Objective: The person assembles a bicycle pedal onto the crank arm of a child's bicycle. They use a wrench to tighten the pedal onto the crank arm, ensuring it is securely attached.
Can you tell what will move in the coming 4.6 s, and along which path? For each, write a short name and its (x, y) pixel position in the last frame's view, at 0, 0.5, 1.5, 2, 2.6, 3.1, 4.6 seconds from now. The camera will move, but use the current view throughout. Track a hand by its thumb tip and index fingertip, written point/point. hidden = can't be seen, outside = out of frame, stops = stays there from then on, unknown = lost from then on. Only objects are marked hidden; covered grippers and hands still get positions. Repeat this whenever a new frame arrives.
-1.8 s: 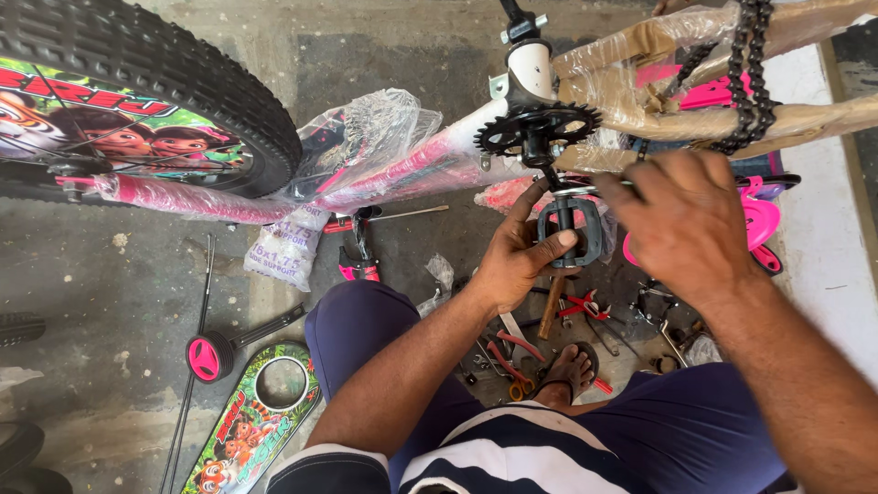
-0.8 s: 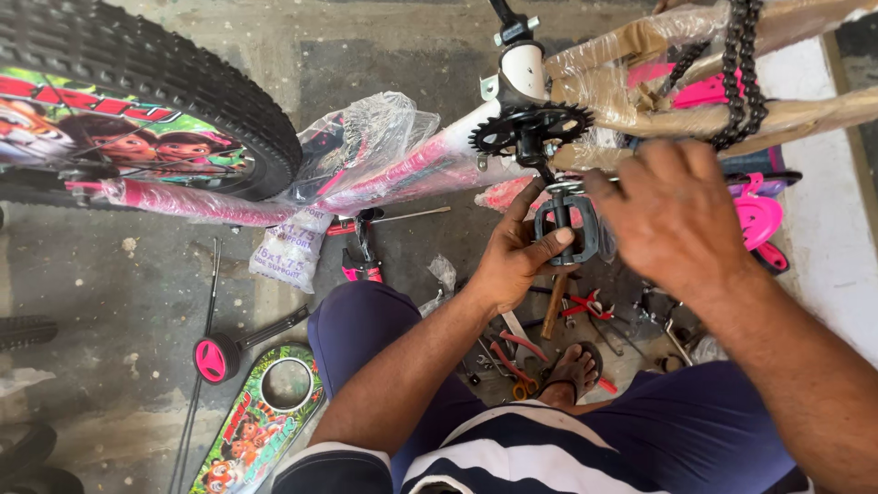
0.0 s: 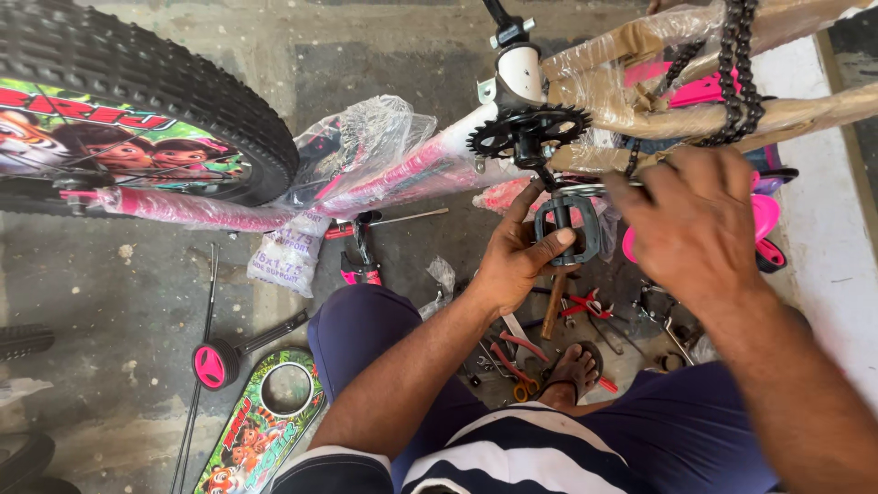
black pedal with yellow reflector: (567, 229) (567, 228) (501, 230) (501, 233) (498, 224) (489, 221) (506, 238)
flat multi-hole spanner: (584, 182) (590, 188) (563, 199) (491, 196) (509, 184) (544, 207) (522, 197)
black crank with chainring: (530, 132) (530, 132) (546, 127) (553, 128) (557, 125) (554, 127) (542, 130)
left hand: (568, 234)/(543, 181) (564, 236)/(541, 182) (511, 225)/(496, 184) (511, 229)/(499, 193) (500, 221)/(484, 172) (498, 209)/(481, 165) (521, 234)/(504, 180)
right hand: (646, 205)/(621, 180) (605, 210)/(600, 183) (616, 211)/(591, 188) (533, 201)/(519, 185) (498, 201)/(508, 185) (546, 231)/(550, 223) (554, 193)/(553, 187)

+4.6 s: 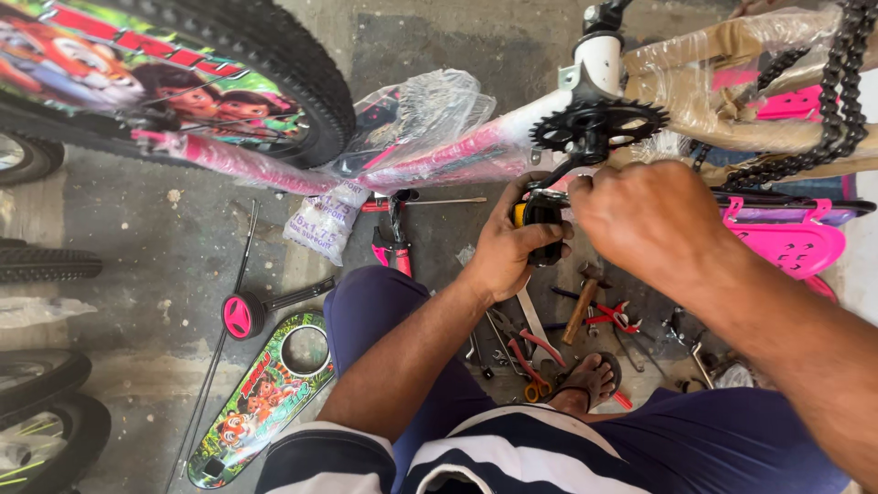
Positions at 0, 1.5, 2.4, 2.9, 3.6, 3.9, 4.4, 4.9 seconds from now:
black pedal with yellow reflector: (539, 232) (528, 213) (516, 215) (505, 228) (522, 224) (528, 225) (521, 214) (529, 218)
flat multi-hole spanner: (565, 192) (537, 144) (519, 164) (583, 207) (561, 192) (554, 193) (550, 192) (554, 212)
left hand: (556, 230)/(546, 173) (526, 245)/(540, 138) (519, 234)/(520, 148) (524, 231)/(521, 168) (540, 226)/(530, 166) (544, 226)/(535, 161) (543, 227)/(532, 171) (547, 229)/(539, 176)
right hand: (600, 193)/(599, 186) (588, 140)/(549, 106) (570, 181)/(622, 183) (585, 225)/(604, 213) (575, 201)/(578, 188) (566, 204)/(563, 193) (558, 199)/(554, 184) (546, 228)/(536, 217)

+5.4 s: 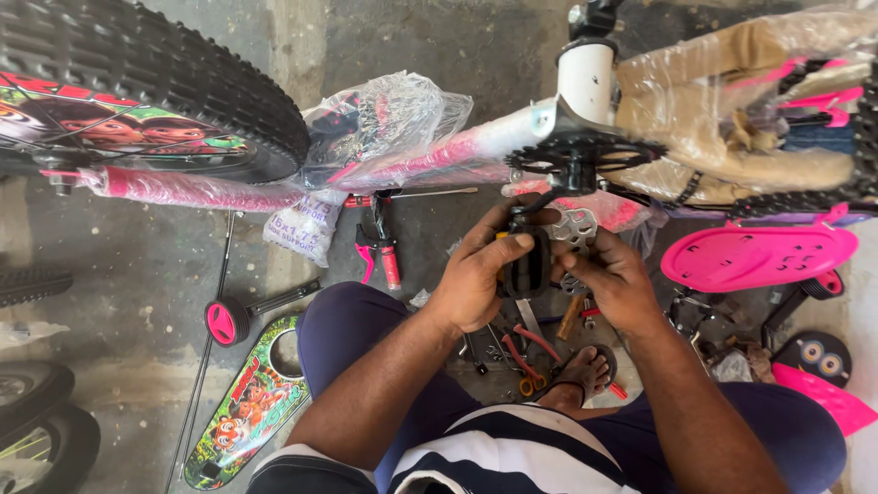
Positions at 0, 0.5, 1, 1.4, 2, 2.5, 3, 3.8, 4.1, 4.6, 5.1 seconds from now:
black pedal with yellow reflector: (524, 262) (521, 258) (517, 249) (513, 241) (504, 246) (508, 250) (511, 265) (488, 263) (484, 265) (491, 229) (491, 229)
flat multi-hole spanner: (575, 232) (575, 231) (546, 216) (538, 211) (549, 200) (522, 221) (520, 229) (517, 238) (573, 234) (590, 255) (596, 301)
black crank with chainring: (584, 154) (585, 153) (583, 150) (573, 148) (603, 155) (568, 168) (639, 150) (580, 183) (578, 175) (584, 140) (584, 140)
left hand: (523, 237)/(541, 207) (502, 216)/(531, 223) (530, 249)/(524, 188) (535, 258)/(522, 186) (518, 260)/(511, 165) (501, 277)/(497, 165) (507, 254)/(517, 188) (493, 277)/(498, 203) (477, 228)/(508, 206) (535, 286)/(516, 258) (502, 257)/(477, 247)
right hand: (566, 260)/(560, 246) (577, 244)/(586, 246) (564, 221)/(570, 212) (552, 203)/(558, 208) (567, 201)/(567, 192) (577, 206)/(568, 192) (497, 254)/(517, 240) (551, 243)/(573, 225) (567, 257)/(589, 237) (581, 282)/(596, 263) (592, 326)/(602, 306)

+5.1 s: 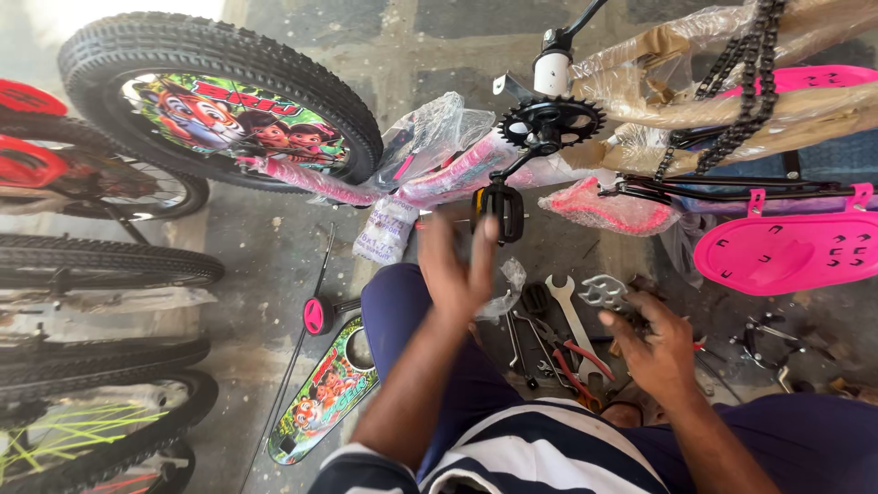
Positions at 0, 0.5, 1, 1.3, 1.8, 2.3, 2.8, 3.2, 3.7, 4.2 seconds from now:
black pedal with yellow reflector: (498, 214) (555, 223) (542, 233) (548, 228) (555, 219) (548, 221) (542, 224) (531, 218) (535, 220) (524, 223)
flat multi-hole spanner: (605, 294) (585, 304) (542, 381) (532, 401) (522, 395) (522, 395) (522, 395) hidden hidden hidden
slim steel wrench: hidden hidden hidden hidden hidden hidden (638, 325) (642, 304) (575, 187) (567, 198)
black crank with chainring: (551, 123) (532, 133) (557, 194) (566, 180) (585, 154) (571, 122) (559, 125) (569, 122) (574, 124) (561, 131)
wooden-handled hammer: (624, 324) (624, 324) (624, 324) (624, 324) (624, 324) (624, 324) (621, 307) (600, 304) stops
left hand: (500, 232)/(481, 224) (562, 220)/(551, 205) (552, 236)/(540, 217) (554, 225)/(546, 204) (552, 206)/(551, 195) (549, 218)/(552, 186) (546, 232)/(543, 177) (533, 226)/(525, 171) (539, 229)/(534, 176) (532, 225)/(523, 175)
right hand: (603, 319)/(615, 302) (588, 327)/(601, 308) (568, 401)/(549, 381) (551, 410)/(538, 400) (568, 349)/(572, 344) (644, 345)/(649, 328) (622, 339)/(644, 342) (660, 309)/(669, 315) (615, 191)/(607, 176) (573, 211)/(599, 210)

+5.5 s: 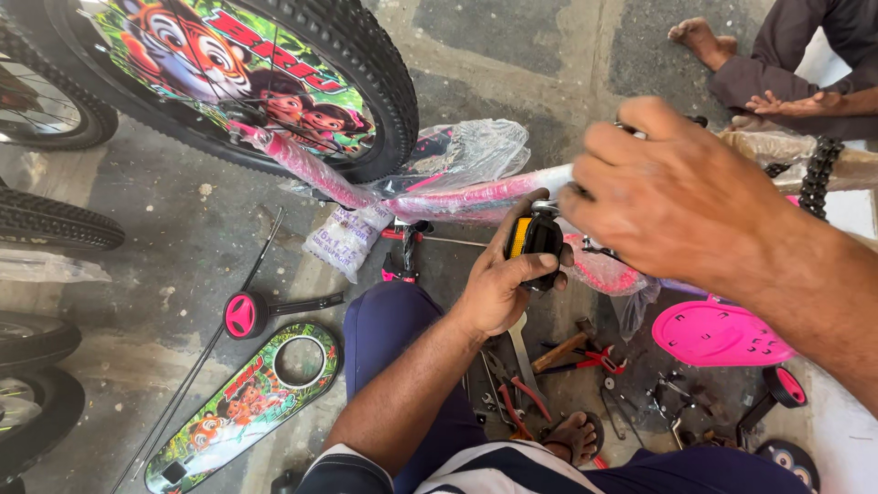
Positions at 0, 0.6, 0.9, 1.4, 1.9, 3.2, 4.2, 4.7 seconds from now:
black pedal with yellow reflector: (535, 248) (527, 251) (536, 246) (532, 245) (521, 239) (514, 244) (510, 250) (509, 240)
slim steel wrench: (554, 207) (545, 206) (589, 214) (572, 211) (560, 218) (554, 226) (514, 243) (519, 239)
black crank with chainring: hidden hidden (618, 192) (601, 191) (599, 194) (597, 196) (592, 205) (587, 201)
left hand: (548, 264)/(544, 193) (540, 272)/(540, 198) (552, 264)/(548, 196) (548, 240)/(541, 195) (539, 237)/(529, 197) (534, 248)/(524, 203) (529, 258)/(515, 212) (529, 247)/(524, 203)
right hand: (598, 207)/(592, 196) (585, 194)/(622, 207) (593, 206)/(632, 206) (609, 210)/(629, 217) (553, 223)/(586, 223) (571, 239)/(592, 239) (506, 253)/(505, 254) (496, 246)/(495, 242)

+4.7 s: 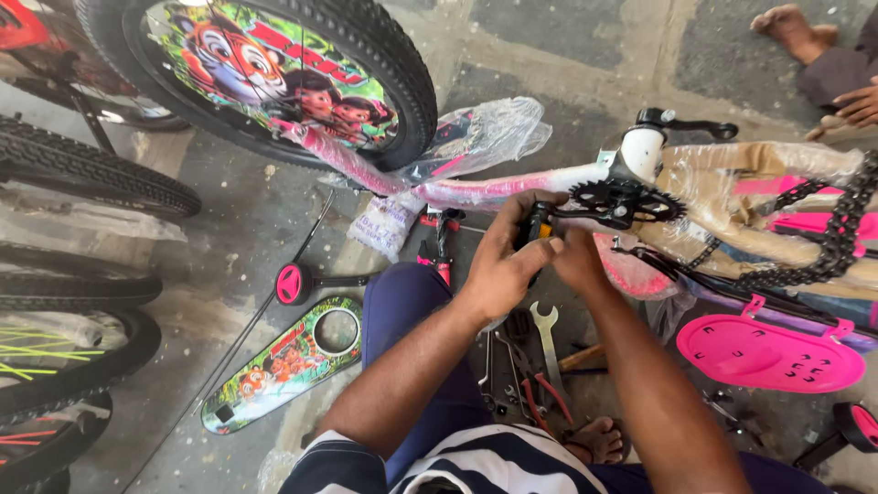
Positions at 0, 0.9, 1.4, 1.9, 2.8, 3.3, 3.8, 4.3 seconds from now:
black pedal with yellow reflector: (536, 237) (535, 259) (531, 262) (527, 239) (540, 256) (537, 260) (548, 245) (568, 245)
slim steel wrench: (556, 237) (556, 224) (547, 228) (589, 221) (601, 240) (598, 253) (602, 230) (617, 232)
black crank with chainring: (626, 203) hidden hidden (623, 197) (635, 214) (614, 212) (620, 210) (645, 214)
left hand: (555, 247)/(558, 200) (542, 261)/(558, 208) (546, 268)/(555, 212) (540, 242)/(553, 195) (550, 258)/(556, 208) (550, 264)/(552, 219) (566, 253)/(562, 204) (584, 259)/(578, 203)
right hand: (538, 241)/(539, 237) (591, 232)/(599, 230) (569, 227)/(631, 241) (575, 217)/(633, 223) (584, 248)/(639, 262) (639, 243)/(663, 253) (630, 244)/(654, 243) (632, 250)/(654, 248)

